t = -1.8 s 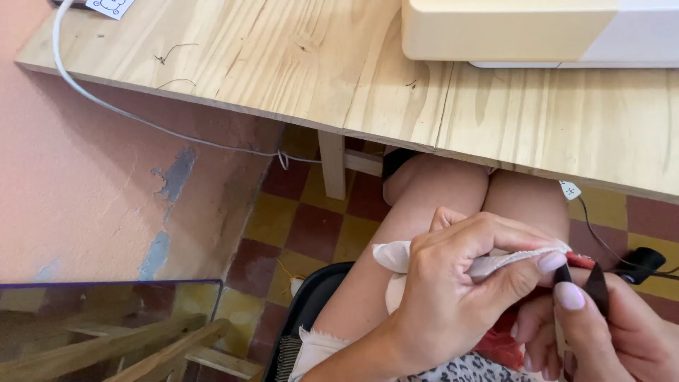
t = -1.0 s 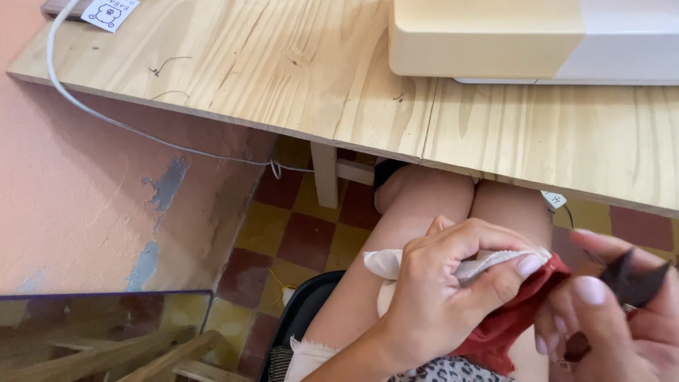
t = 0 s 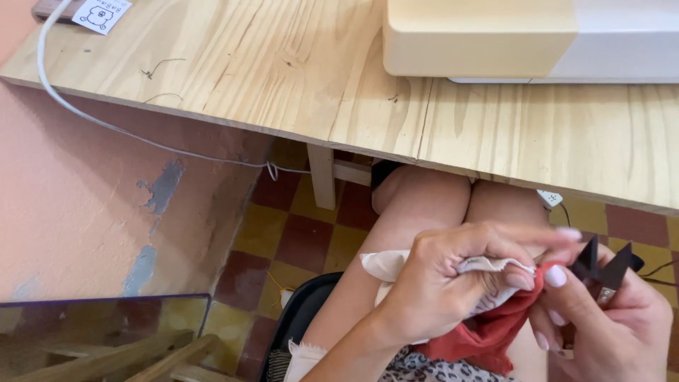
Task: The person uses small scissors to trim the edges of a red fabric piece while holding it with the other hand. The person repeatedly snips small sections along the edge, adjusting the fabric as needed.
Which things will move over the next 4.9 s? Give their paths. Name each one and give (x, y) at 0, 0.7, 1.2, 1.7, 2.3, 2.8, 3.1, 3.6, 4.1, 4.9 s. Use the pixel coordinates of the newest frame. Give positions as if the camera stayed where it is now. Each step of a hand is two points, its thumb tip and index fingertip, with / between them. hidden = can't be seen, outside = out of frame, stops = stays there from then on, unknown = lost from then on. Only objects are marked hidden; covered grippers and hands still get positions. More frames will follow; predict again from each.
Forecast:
small black thread snips: (597, 280) (571, 320) (567, 316) (568, 309) (580, 321) (576, 318) (578, 324) (553, 336) (546, 327) (609, 321)
red and white fabric piece: (499, 308) (490, 310) (486, 313) (489, 313) (498, 317) (501, 321) (502, 322) (497, 321) (493, 319) (504, 314)
left hand: (525, 277)/(533, 271) (512, 254)/(528, 279) (508, 253)/(524, 272) (507, 249)/(527, 267) (519, 260)/(535, 277) (501, 251)/(535, 280) (511, 259)/(539, 286) (503, 254)/(541, 284) (504, 252)/(535, 284) (510, 270)/(530, 288)
right hand: (552, 271)/(549, 268) (548, 310)/(523, 307) (542, 306)/(521, 307) (541, 299)/(516, 290) (555, 314)/(529, 306) (547, 299)/(528, 293) (555, 301)/(527, 345) (559, 308)/(538, 352) (556, 305)/(529, 352) (537, 293)/(538, 280)

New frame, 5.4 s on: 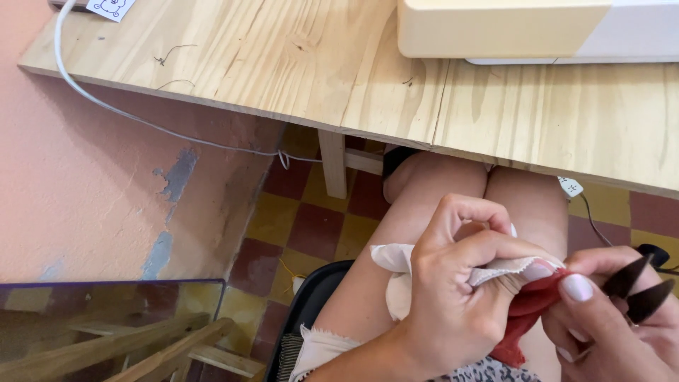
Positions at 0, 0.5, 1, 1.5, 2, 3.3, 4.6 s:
small black thread snips: (633, 296) (623, 330) (591, 313) (587, 309) (575, 309) (584, 309) (585, 312)
left hand: (536, 253)/(546, 254) (523, 242)/(547, 257) (538, 246)/(556, 262) (529, 256)/(552, 262) (536, 286)/(546, 260) (526, 249)/(552, 261) (540, 266)/(557, 267)
right hand: (575, 281)/(574, 282) (591, 313)/(534, 310) (554, 295)/(516, 359) (551, 291)/(520, 360) (549, 284)/(528, 273) (548, 297)/(524, 365) (552, 301)/(529, 365)

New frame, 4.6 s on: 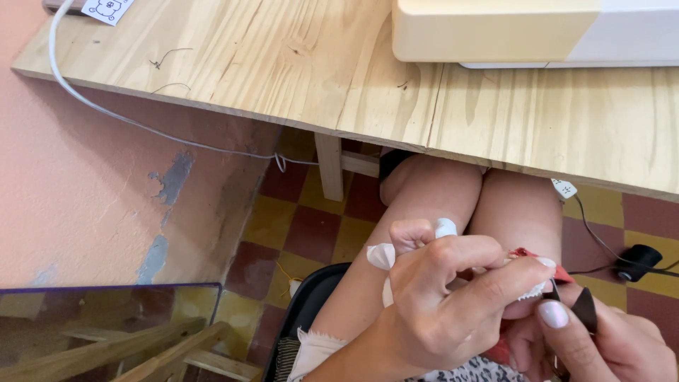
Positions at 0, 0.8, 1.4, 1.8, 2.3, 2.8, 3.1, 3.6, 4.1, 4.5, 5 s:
small black thread snips: (577, 312) (636, 312) (649, 302) (639, 293) (597, 286) (582, 304) (583, 305) (586, 303) (613, 305) (574, 296) (597, 290)
red and white fabric piece: (509, 297) (520, 304) (512, 312) (510, 308) (504, 302) (500, 310) (501, 311) (501, 314) (504, 302) stops
left hand: (531, 267)/(547, 268) (537, 264)/(547, 268) (539, 270)/(522, 231) (545, 274)/(547, 265) (533, 257)/(536, 263) (530, 254)/(544, 264) (532, 252)/(548, 267) (532, 253)/(547, 268) (487, 236)/(529, 253) (491, 237)/(534, 262) (493, 242)/(536, 265)
right hand: (545, 302)/(523, 365) (583, 281)/(578, 252) (587, 278)/(575, 283) (586, 277)/(575, 282) (551, 284)/(565, 258) (554, 298)/(524, 295) (555, 299)/(525, 296) (556, 289)/(529, 290) (590, 296)/(553, 298) (548, 289)/(518, 305) (568, 281)/(533, 284)

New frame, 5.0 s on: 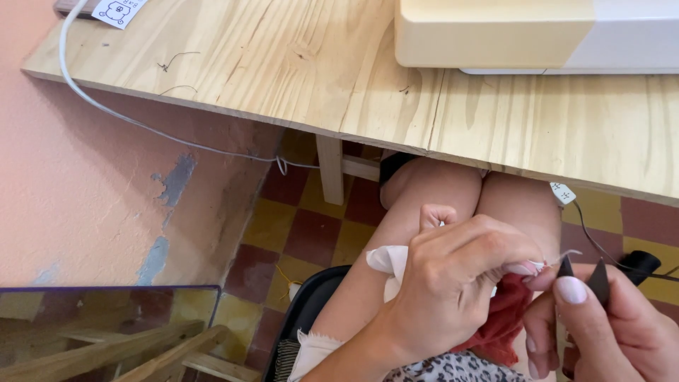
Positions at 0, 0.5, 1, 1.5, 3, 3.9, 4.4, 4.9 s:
small black thread snips: (592, 291) (620, 299) (661, 285) (608, 290) (583, 296) (654, 311) (648, 284) (577, 298)
red and white fabric piece: (503, 305) (507, 302) (513, 303) (511, 305) (506, 310) (518, 307) (515, 302) (514, 309)
left hand: (491, 243)/(532, 265) (519, 246)/(528, 262) (532, 261)/(535, 267) (522, 260)/(522, 259) (530, 257)/(527, 256) (529, 262)/(529, 260) (519, 252)/(522, 246) (538, 261)/(540, 251)
right hand: (564, 283)/(531, 286) (566, 281)/(563, 257) (618, 253)/(614, 260) (534, 274)/(547, 285) (560, 289)/(539, 295) (572, 274)/(596, 274) (624, 287)/(590, 262) (567, 299)/(539, 282)

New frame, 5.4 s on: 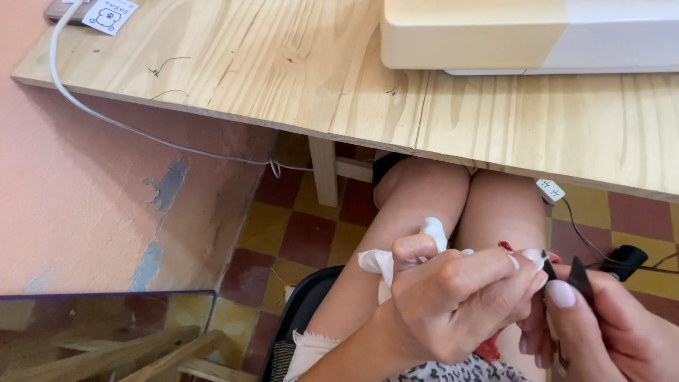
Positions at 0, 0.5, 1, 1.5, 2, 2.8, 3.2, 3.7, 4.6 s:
small black thread snips: (574, 290) (627, 294) (623, 269) (540, 287) (545, 292) (545, 292) (545, 288) (605, 294) (552, 296)
red and white fabric piece: (496, 302) (500, 304) (489, 293) (471, 298) (475, 299) (478, 302) (479, 303) stops
left hand: (531, 275)/(536, 260) (515, 251)/(507, 254) (494, 240)/(491, 240) (496, 240)/(493, 242) (500, 243)/(496, 245) (504, 247)/(500, 250) (505, 252)/(505, 251) (517, 267)/(516, 266) (503, 248)/(498, 253)
right hand: (565, 288)/(539, 264) (537, 267)/(543, 263) (598, 271)/(568, 256) (520, 283)/(500, 264) (517, 282)/(515, 251) (517, 282)/(506, 263) (520, 278)/(514, 259) (585, 292)/(544, 273) (534, 290)/(500, 340)

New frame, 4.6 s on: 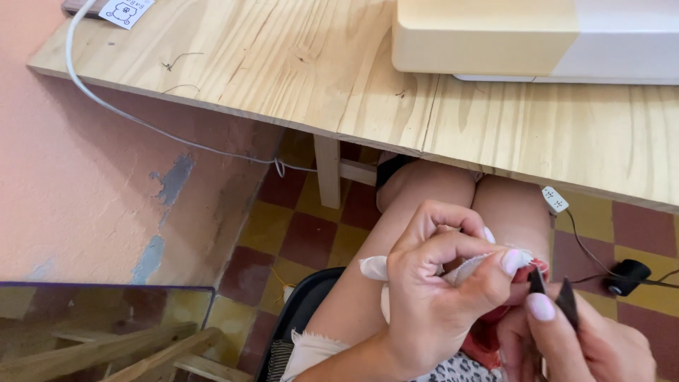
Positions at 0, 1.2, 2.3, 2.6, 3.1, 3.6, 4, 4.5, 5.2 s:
small black thread snips: (558, 305) (656, 315) (542, 313) (541, 310) (613, 326) (616, 307) (629, 298) (601, 301) (568, 304)
red and white fabric piece: (490, 310) (508, 315) (479, 307) (479, 308) (503, 310) (494, 303) (492, 304) (494, 301) (487, 309)
left hand: (511, 254)/(506, 258) (519, 279)/(516, 283) (502, 259)/(495, 266) (506, 265)/(498, 273) (507, 267)/(498, 277) (501, 251)/(497, 253) (521, 278)/(524, 262) (521, 262)/(518, 253) (519, 267)/(519, 260)
right hand: (540, 297)/(504, 347) (639, 300)/(584, 289) (510, 301)/(490, 357) (511, 292)/(487, 327) (638, 295)/(578, 292) (550, 274)/(547, 287) (572, 271)/(564, 281) unknown

